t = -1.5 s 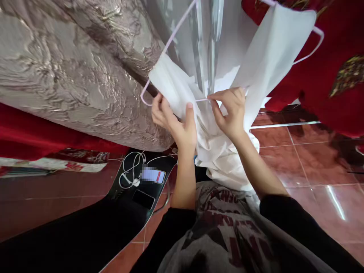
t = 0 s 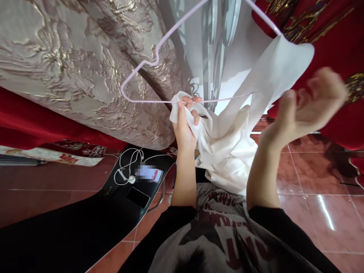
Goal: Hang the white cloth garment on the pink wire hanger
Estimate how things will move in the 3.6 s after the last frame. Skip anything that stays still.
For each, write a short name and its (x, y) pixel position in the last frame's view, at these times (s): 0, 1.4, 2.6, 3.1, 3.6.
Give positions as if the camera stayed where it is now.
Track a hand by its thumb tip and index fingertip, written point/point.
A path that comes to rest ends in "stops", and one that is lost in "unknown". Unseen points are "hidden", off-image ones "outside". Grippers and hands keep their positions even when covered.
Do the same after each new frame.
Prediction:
white cloth garment: (227, 136) (234, 140) (233, 141) (223, 142) (215, 140)
pink wire hanger: (219, 99) (228, 101) (230, 101) (224, 100) (230, 99)
left hand: (179, 99)/(191, 105) (183, 100)/(196, 107) (185, 102)/(198, 106) (188, 102)/(199, 106) (149, 106)/(152, 110)

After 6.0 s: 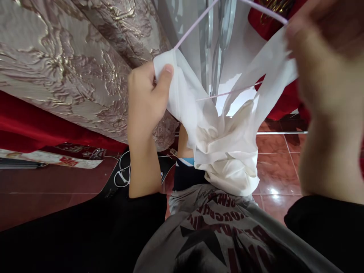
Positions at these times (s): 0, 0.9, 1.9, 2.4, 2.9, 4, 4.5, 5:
white cloth garment: (225, 136) (219, 143) (215, 140) (222, 142) (228, 141) (228, 140) (235, 137) (233, 140)
pink wire hanger: (227, 93) (225, 102) (225, 102) (219, 103) (226, 100) (228, 102) (231, 103) (233, 101)
left hand: (175, 65)/(165, 89) (193, 106)/(182, 103) (137, 107)/(158, 112) (176, 104)/(184, 107) (177, 105)/(188, 112) stops

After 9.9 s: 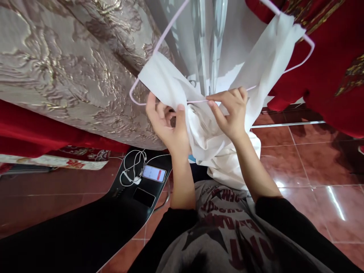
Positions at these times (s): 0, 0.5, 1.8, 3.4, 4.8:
white cloth garment: (217, 140) (216, 139) (218, 137) (224, 134) (215, 137)
pink wire hanger: (222, 96) (219, 97) (212, 96) (221, 95) (236, 92)
left hand: (184, 106)/(162, 94) (175, 88)/(178, 100) (159, 99)/(173, 106) (161, 100)/(175, 108) (178, 61)/(155, 92)
right hand: (208, 103)/(205, 101) (205, 101)/(206, 102) (228, 102)/(230, 86) unknown

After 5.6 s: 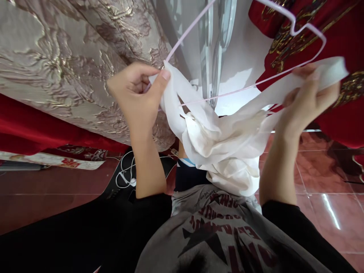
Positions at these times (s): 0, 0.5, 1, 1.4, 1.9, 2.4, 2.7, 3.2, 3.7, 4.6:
white cloth garment: (225, 140) (227, 135) (221, 136) (219, 138) (223, 141) (219, 140) (214, 140) (221, 145) (229, 137) (232, 137)
pink wire hanger: (230, 93) (227, 95) (226, 94) (224, 88) (232, 98) (226, 102) (226, 102) (220, 101) (222, 99) (224, 100)
left hand: (166, 72)/(163, 75) (158, 68)/(153, 72) (145, 61)/(150, 75) (153, 75)/(158, 72) (176, 108)/(167, 96) (186, 101)/(177, 92) (126, 84)/(131, 86) (180, 108)/(185, 106) (183, 102)/(189, 106) (181, 104)/(185, 106)
right hand: (312, 72)/(298, 72) (311, 34)/(286, 46) (292, 36)/(284, 45) (229, 99)/(221, 92) (221, 99)/(219, 101) (216, 105)/(213, 106) (217, 105)/(212, 105) (209, 105)/(206, 104) (221, 112)/(226, 88) outside/(345, 13)

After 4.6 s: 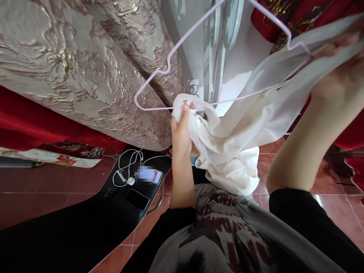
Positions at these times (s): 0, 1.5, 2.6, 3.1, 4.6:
white cloth garment: (233, 136) (232, 143) (221, 141) (219, 139) (228, 136)
pink wire hanger: (227, 100) (237, 98) (234, 98) (230, 97) (233, 93)
left hand: (185, 102)/(188, 104) (198, 106)/(197, 106) (143, 114)/(146, 116) (142, 89)/(144, 94) (170, 52)/(163, 72)
right hand: outside/(341, 23) (284, 76)/(274, 80) (239, 93)/(241, 98) (233, 94)/(235, 98) (310, 63)/(316, 62)

